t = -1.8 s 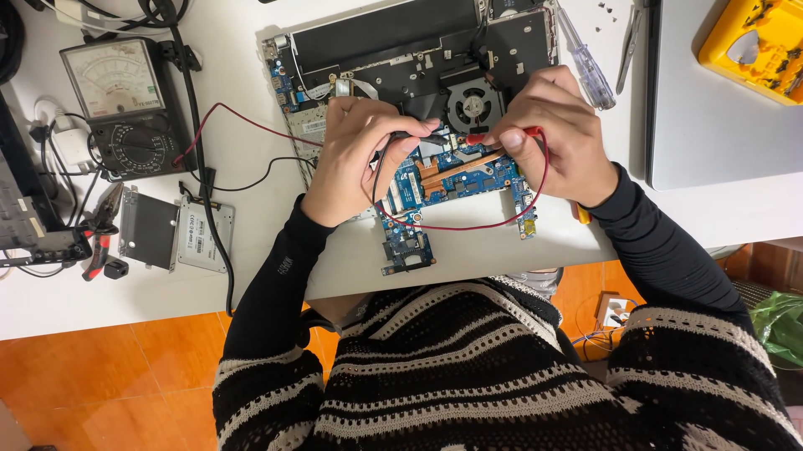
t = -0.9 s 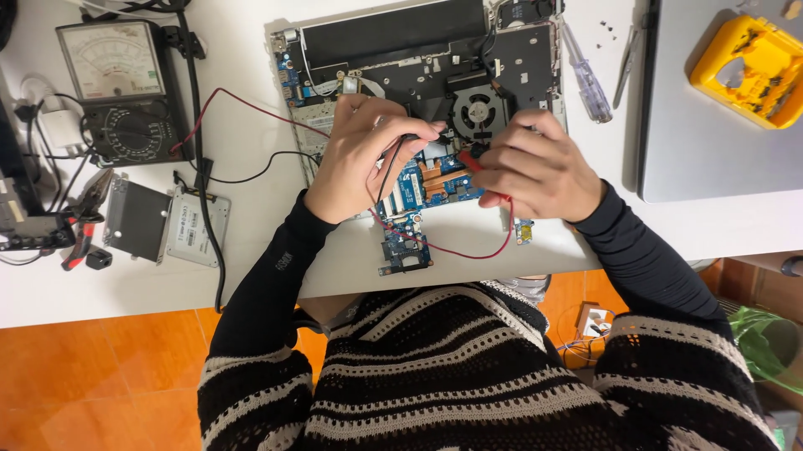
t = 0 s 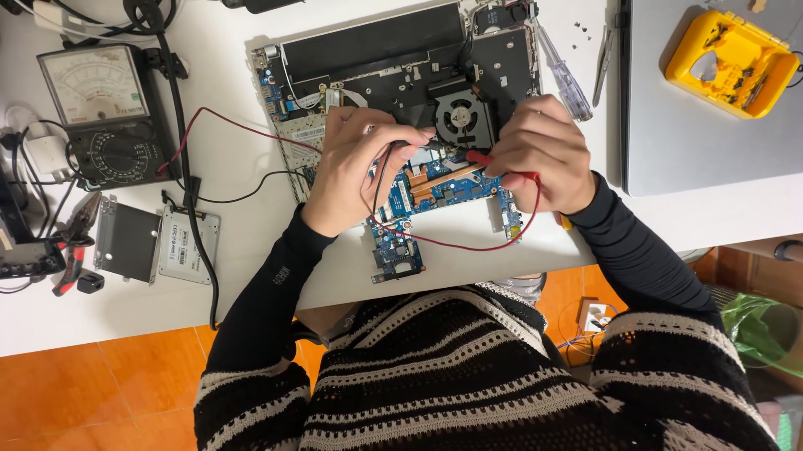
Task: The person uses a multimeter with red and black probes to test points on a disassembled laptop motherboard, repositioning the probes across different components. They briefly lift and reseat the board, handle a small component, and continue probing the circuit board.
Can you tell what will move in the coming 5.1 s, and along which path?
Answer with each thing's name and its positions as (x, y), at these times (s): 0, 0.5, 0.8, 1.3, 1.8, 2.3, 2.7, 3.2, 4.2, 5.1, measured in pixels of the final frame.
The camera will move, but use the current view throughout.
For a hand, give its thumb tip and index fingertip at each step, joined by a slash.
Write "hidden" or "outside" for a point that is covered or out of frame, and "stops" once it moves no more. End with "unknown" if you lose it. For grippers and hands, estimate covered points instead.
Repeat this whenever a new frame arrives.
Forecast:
red multimeter probe: (493, 164) (487, 153) (481, 148) (482, 149) (485, 159) (505, 151) (568, 146) (511, 151) (495, 159) (488, 163)
black multimeter probe: (420, 144) (435, 140) (447, 113) (474, 103) (444, 93) (303, 93) (319, 99) (332, 107) (417, 147) (418, 156)
left hand: (419, 151)/(418, 137) (438, 144)/(446, 123) (453, 118)/(464, 96) (474, 108)/(498, 82) (458, 107)/(478, 66) (274, 89)/(269, 25) (307, 87)/(310, 50) (319, 95)/(323, 79) (413, 150)/(417, 139) (428, 163)/(429, 145)
right hand: (494, 184)/(495, 168) (483, 163)/(489, 156) (479, 149)/(484, 145) (478, 147)/(482, 147) (488, 163)/(489, 162) (524, 150)/(512, 148) (606, 133)/(580, 143) (527, 137)/(514, 153) (495, 158)/(497, 162) (490, 159)/(490, 164)

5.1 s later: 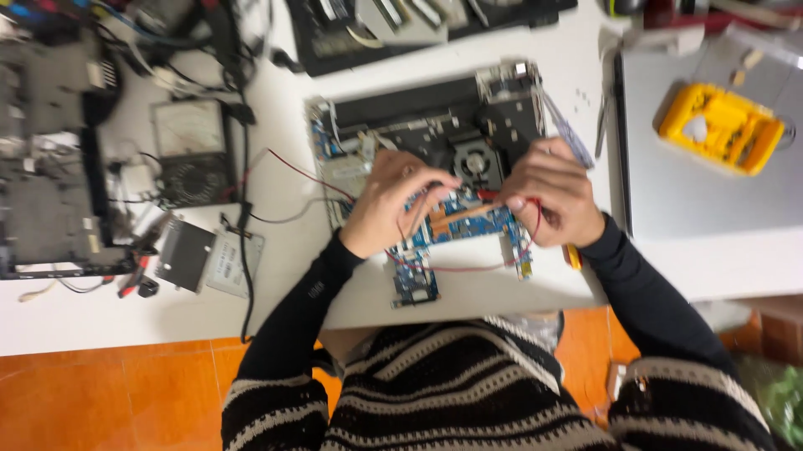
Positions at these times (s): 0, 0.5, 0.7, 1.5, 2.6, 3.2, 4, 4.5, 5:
red multimeter probe: (503, 198) (503, 198) (503, 200) (504, 205) (497, 190) (488, 193) (461, 218) (453, 226) (451, 224)
black multimeter probe: (442, 189) (450, 187) (451, 187) (441, 186) (336, 130) (346, 134) (364, 143) stops
left hand: (451, 196)/(452, 180) (450, 196)/(454, 183) (451, 196)/(455, 183) (443, 193)/(446, 184) (330, 122)/(337, 104) (342, 127)/(348, 107) (359, 141)/(365, 122) (348, 138)/(354, 118) (343, 133)/(349, 111)
right hand: (505, 194)/(505, 199) (508, 197)/(505, 199) (508, 201)/(506, 204) (504, 207)/(507, 210) (495, 191)/(502, 193) (488, 198)/(491, 196) (465, 237)/(455, 226) (457, 242)/(448, 232) (454, 238)/(447, 230)

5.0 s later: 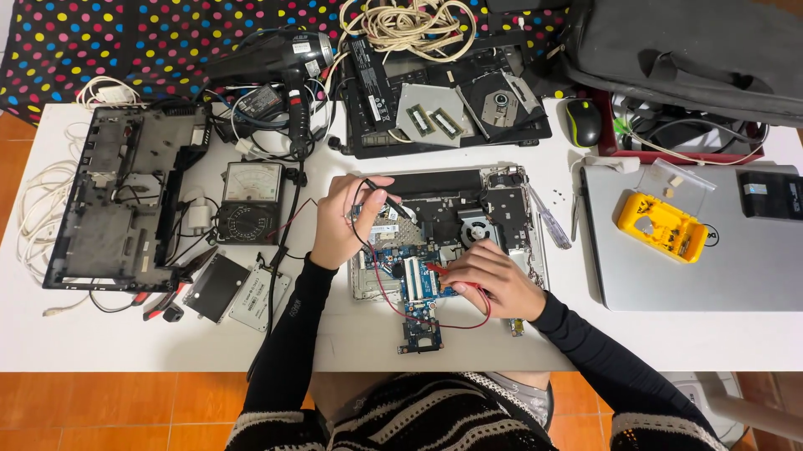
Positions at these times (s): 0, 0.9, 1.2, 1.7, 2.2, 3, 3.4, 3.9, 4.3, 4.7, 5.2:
red multimeter probe: (450, 276) (456, 281) (453, 279) (454, 278) (453, 270) (432, 253) (437, 256) (449, 258) (426, 300) outside (429, 271)
black multimeter probe: (390, 203) (385, 202) (388, 202) (385, 198) (371, 203) (375, 203) (368, 202) (354, 198) (352, 201) hidden hidden
left hand: (382, 194)/(386, 182) (378, 194)/(383, 184) (380, 194)/(384, 185) (380, 191)/(384, 181) (371, 197)/(376, 186) (376, 197)/(377, 185) (367, 195)/(372, 184) (350, 192)/(351, 178) (343, 196)/(346, 187) unknown
right hand: (452, 288)/(447, 280) (457, 293)/(451, 285) (456, 293)/(451, 284) (456, 292)/(449, 282) (456, 283)/(450, 274) (438, 263)/(431, 256) (442, 265)/(436, 260) (461, 264)/(454, 259) (431, 326)/(428, 321) (427, 430)/outside (482, 282)/(442, 290)

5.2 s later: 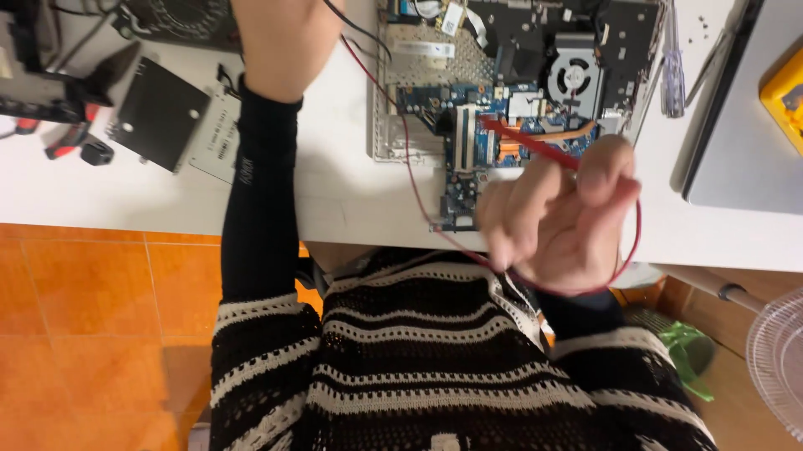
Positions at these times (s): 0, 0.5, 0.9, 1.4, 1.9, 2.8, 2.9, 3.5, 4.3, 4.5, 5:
red multimeter probe: (546, 150) (535, 97) (452, 130) (443, 127) (443, 130) (436, 139) (439, 138) (558, 115) (546, 123) (551, 118) (537, 126)
black multimeter probe: hidden hidden (398, 35) (399, 48) (405, 53) outside outside (445, 24) (466, 65) (476, 71) (482, 73)
left hand: outside/(314, 17) outside (413, 20)/(406, 20) (401, 26)/(406, 30) (408, 32)/(417, 43) outside outside (444, 5)/outside (465, 58)/(467, 47) (474, 65)/(476, 56) (480, 70)/(482, 59)
right hand: (640, 189)/(579, 198) (544, 111)/(529, 98) (454, 146)/(446, 127) (448, 151)/(439, 125) (447, 159)/(436, 132) (444, 177)/(433, 147) (445, 178)/(434, 146) (559, 147)/(549, 131) (543, 133)/(541, 125) (548, 125)/(545, 124) (534, 137)/(533, 131)

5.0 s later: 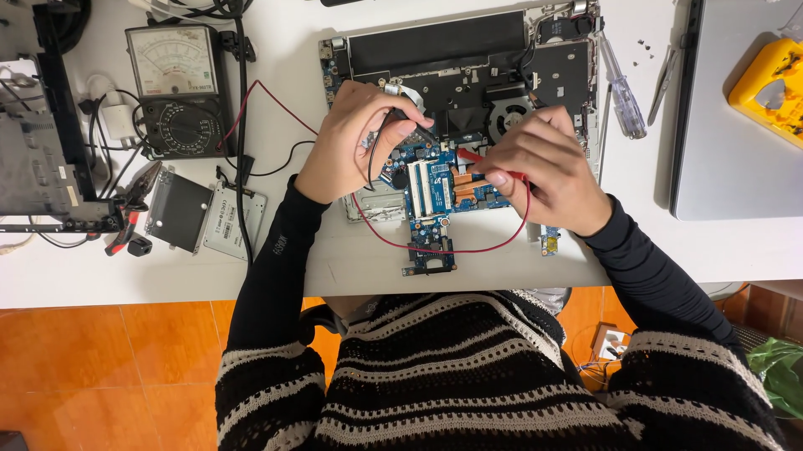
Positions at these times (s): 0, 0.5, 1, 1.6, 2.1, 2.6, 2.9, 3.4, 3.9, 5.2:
red multimeter probe: (486, 163) (475, 168) (475, 178) (469, 188) (465, 189) (464, 210) (464, 218) stops
left hand: (416, 125)/(415, 117) (418, 126)/(417, 116) (419, 128)/(422, 116) (415, 131)/(421, 125) (429, 140)/(431, 130) (420, 136)/(427, 132) (419, 135)/(426, 131) (419, 133)/(425, 129) (420, 131)/(427, 125) (419, 128)/(425, 120)
right hand: (484, 174)/(484, 167) (472, 185)/(470, 175) (472, 194)/(472, 183) (467, 203)/(466, 192) (466, 207)/(465, 196) (462, 229)/(461, 217) (463, 237)/(462, 227) stops

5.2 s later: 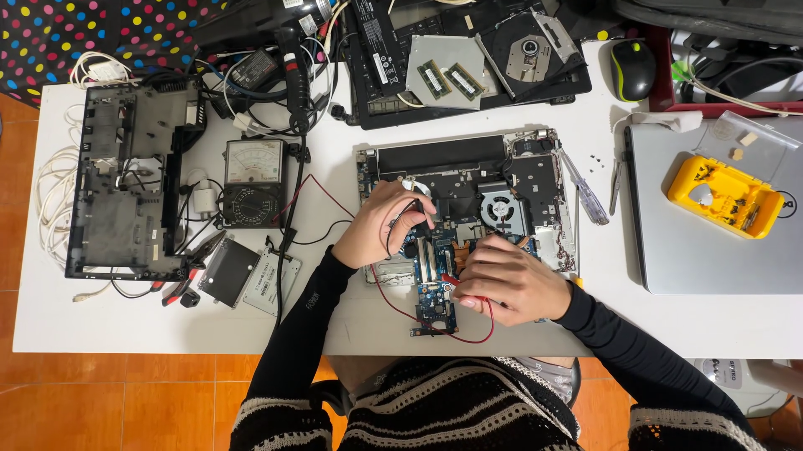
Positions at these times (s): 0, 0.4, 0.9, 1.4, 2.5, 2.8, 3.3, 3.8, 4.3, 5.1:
red multimeter probe: (462, 287) (462, 287) (462, 287) (462, 287) (497, 251) (530, 207) (571, 175) (555, 189) (525, 233) (529, 227)
black multimeter probe: (424, 217) (425, 217) (426, 217) (425, 217) (378, 180) (357, 163) (362, 163) (386, 203) (392, 256) (435, 248)
left hand: (424, 215)/(428, 209) (425, 215)/(429, 209) (425, 215)/(430, 208) (424, 214)/(429, 207) (374, 178)/(378, 177) (349, 164)/(351, 161) (353, 169)/(350, 160) (381, 217)/(379, 207) (382, 276)/(379, 266) (433, 254)/(428, 243)
right hand: (460, 303)/(459, 295) (461, 304)/(460, 295) (460, 305)/(460, 295) (461, 304)/(459, 295) (502, 260)/(498, 260) (543, 202)/(532, 212) (580, 199)/(567, 193) (570, 201)/(554, 188) (533, 232)/(526, 235) (540, 216)/(532, 230)

